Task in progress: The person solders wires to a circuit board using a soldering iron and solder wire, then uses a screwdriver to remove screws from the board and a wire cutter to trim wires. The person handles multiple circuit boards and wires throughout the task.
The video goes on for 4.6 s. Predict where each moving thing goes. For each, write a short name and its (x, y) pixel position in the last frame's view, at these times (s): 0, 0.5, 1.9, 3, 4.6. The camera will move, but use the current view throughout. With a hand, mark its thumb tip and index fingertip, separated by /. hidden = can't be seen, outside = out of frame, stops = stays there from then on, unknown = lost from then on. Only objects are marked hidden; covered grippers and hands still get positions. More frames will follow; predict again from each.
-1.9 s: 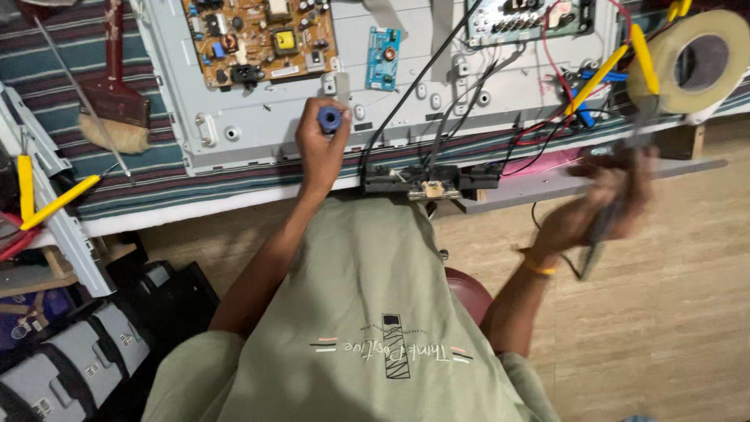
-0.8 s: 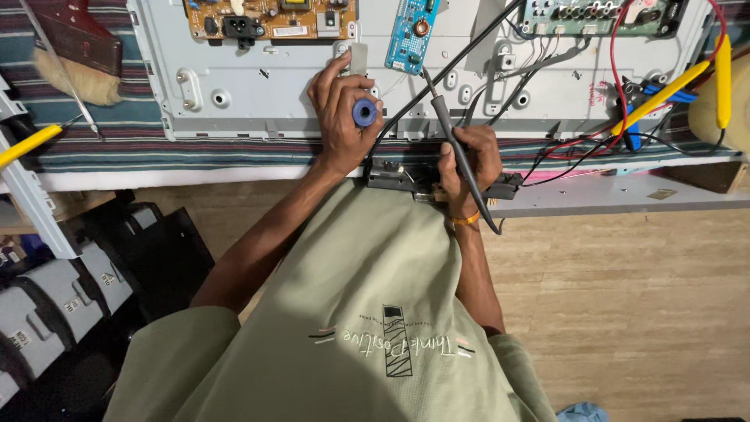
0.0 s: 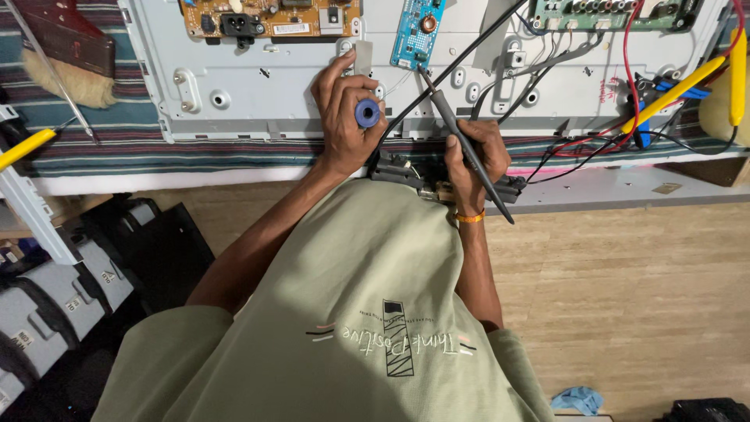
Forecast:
grey soldering iron: (455, 129) (454, 129) (455, 133) (494, 136) (715, 184)
blue solder wire spool: (368, 113) (370, 111) (374, 110) (370, 119) (387, 101)
left hand: (386, 105)/(373, 104) (387, 99)/(375, 100) (388, 98)/(378, 98) (386, 110)/(373, 101) (385, 116)/(379, 82)
right hand: (451, 133)/(463, 125) (450, 132)/(461, 125) (451, 139)/(461, 131) (492, 145)/(504, 136) (715, 204)/(718, 199)

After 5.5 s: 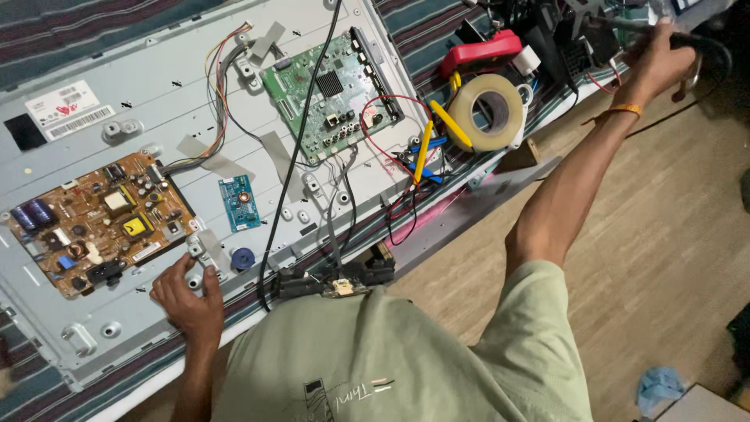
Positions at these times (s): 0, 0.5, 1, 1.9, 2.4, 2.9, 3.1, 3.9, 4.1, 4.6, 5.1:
blue-handled wire cutter: (422, 158) (422, 158) (422, 158) (433, 152) (449, 176) (456, 237) (483, 229) (305, 246) (247, 259) (150, 311) (140, 305)
thin wire with white connector: hidden hidden hidden hidden outside outside outside (13, 289) (10, 288) (26, 276) (34, 290)
left hand: (210, 269)/(187, 258) (217, 265)/(187, 255) (216, 270)/(185, 259) (195, 270)/(169, 261) outside outside outside (19, 286)/(10, 287) (16, 288)/(8, 284) (22, 285)/(26, 271) (24, 300)/(31, 287)

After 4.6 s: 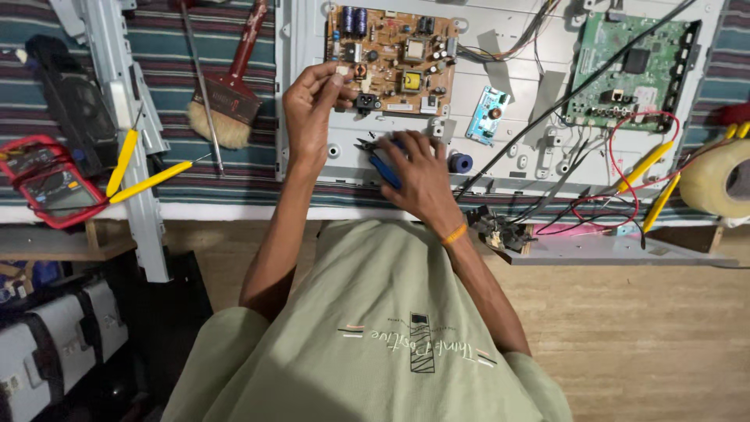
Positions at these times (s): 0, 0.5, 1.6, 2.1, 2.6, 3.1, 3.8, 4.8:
small blue circuit board: (489, 115) (489, 115) (489, 115) (480, 116) (523, 128) (457, 108) (410, 47) (410, 45)
thin wire with white connector: (342, 71) (320, 85) (310, 88) (309, 74) (309, 61) (334, 48) (370, 25) (373, 27)
left hand: (338, 77)/(341, 68) (314, 88)/(317, 82) (305, 92)/(308, 86) (303, 75)/(313, 73) (313, 69)/(306, 46) (333, 53)/(323, 28) (362, 24)/(365, 18) (368, 34)/(365, 21)
right hand: (386, 190)/(385, 141) (427, 252)/(407, 245) (489, 118)/(518, 98) (474, 110)/(502, 91) (525, 123)/(559, 116) (465, 107)/(479, 95) (415, 45)/(423, 33) (413, 42)/(422, 31)

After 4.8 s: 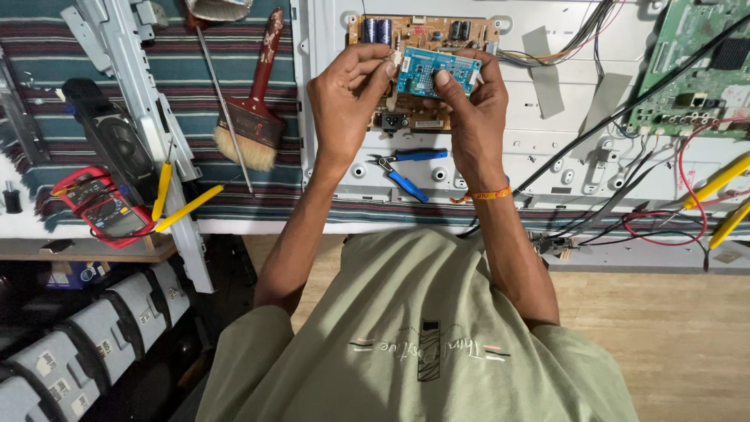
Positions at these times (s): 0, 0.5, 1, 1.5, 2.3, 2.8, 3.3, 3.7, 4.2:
thin wire with white connector: (396, 57) (393, 60) (396, 62) (397, 65) (395, 68) (393, 70) stops
left hand: (390, 66)/(387, 50) (383, 66)/(386, 53) (384, 68)/(387, 55) (385, 71)/(389, 58) (381, 72)/(387, 61) (381, 71)/(387, 63) (381, 70)/(385, 68) stops
right hand: (442, 74)/(453, 55) (441, 73)/(450, 57) (437, 75)/(449, 58) (438, 77)/(448, 58) (435, 78)/(447, 55) (434, 81)/(447, 58) (432, 82)/(446, 59) stops

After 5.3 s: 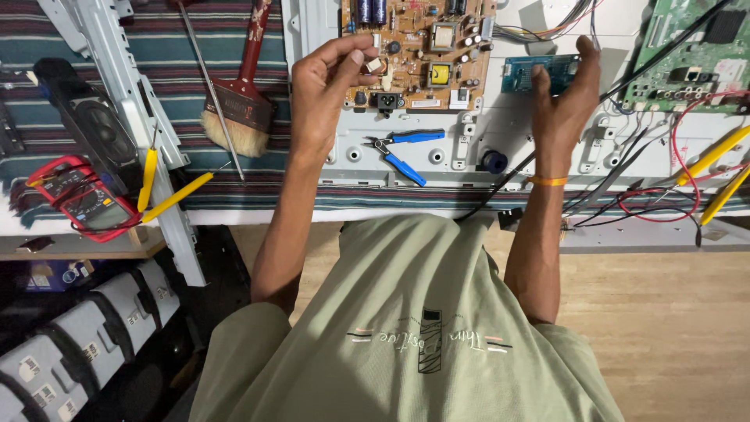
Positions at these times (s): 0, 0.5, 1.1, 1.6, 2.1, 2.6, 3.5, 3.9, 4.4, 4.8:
blue-handled wire cutter: (402, 149) (402, 149) (400, 156) (437, 124) (382, 95) stops
thin wire with white connector: (373, 64) (373, 59) (322, 95) (321, 82) (335, 68) (336, 68) (337, 71) (339, 71) (340, 76) (340, 78)
left hand: (359, 53)/(369, 38) (369, 63)/(374, 46) (324, 94)/(316, 77) (320, 92)/(310, 76) (331, 78)/(325, 58) (333, 79)/(326, 59) (335, 79)/(328, 60) (335, 80)/(328, 62) (338, 84)/(333, 65) (338, 85)/(333, 67)
right hand: (538, 67)/(580, 43) (445, 145)/(459, 108) (406, 181)/(401, 130) (427, 152)/(414, 98) (384, 112)/(371, 67) (384, 111)/(370, 66) (385, 115)/(379, 70) (373, 111)/(376, 75) (375, 113)/(376, 68) (380, 116)/(375, 79)

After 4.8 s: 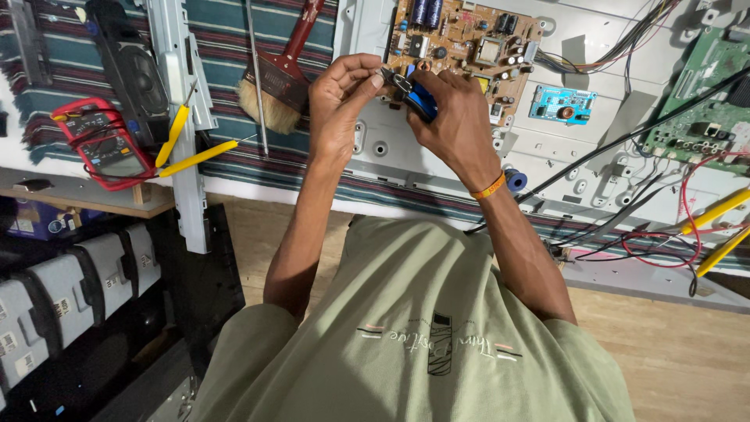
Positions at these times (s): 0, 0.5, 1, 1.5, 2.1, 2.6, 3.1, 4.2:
blue-handled wire cutter: (417, 95) (417, 149) (408, 150) (411, 161) stops
thin wire with white connector: (380, 73) (375, 32) (375, 32) (378, 62) (401, 30) (419, 2) (427, 10) outside
left hand: (380, 78)/(378, 59) (307, 82)/(305, 66) (352, 53)/(349, 26) (383, 71)/(377, 71) (403, 45)/(398, 38) (421, 17)/(423, 3) (435, 25)/(434, 15) outside/(419, 1)
right hand: (412, 115)/(415, 79) (400, 159)/(412, 124) (394, 177)/(388, 144) (412, 146)/(416, 122) (409, 50)/(413, 35) (424, 23)/(425, 20) (434, 29)/(438, 24) (445, 15)/(437, 16)

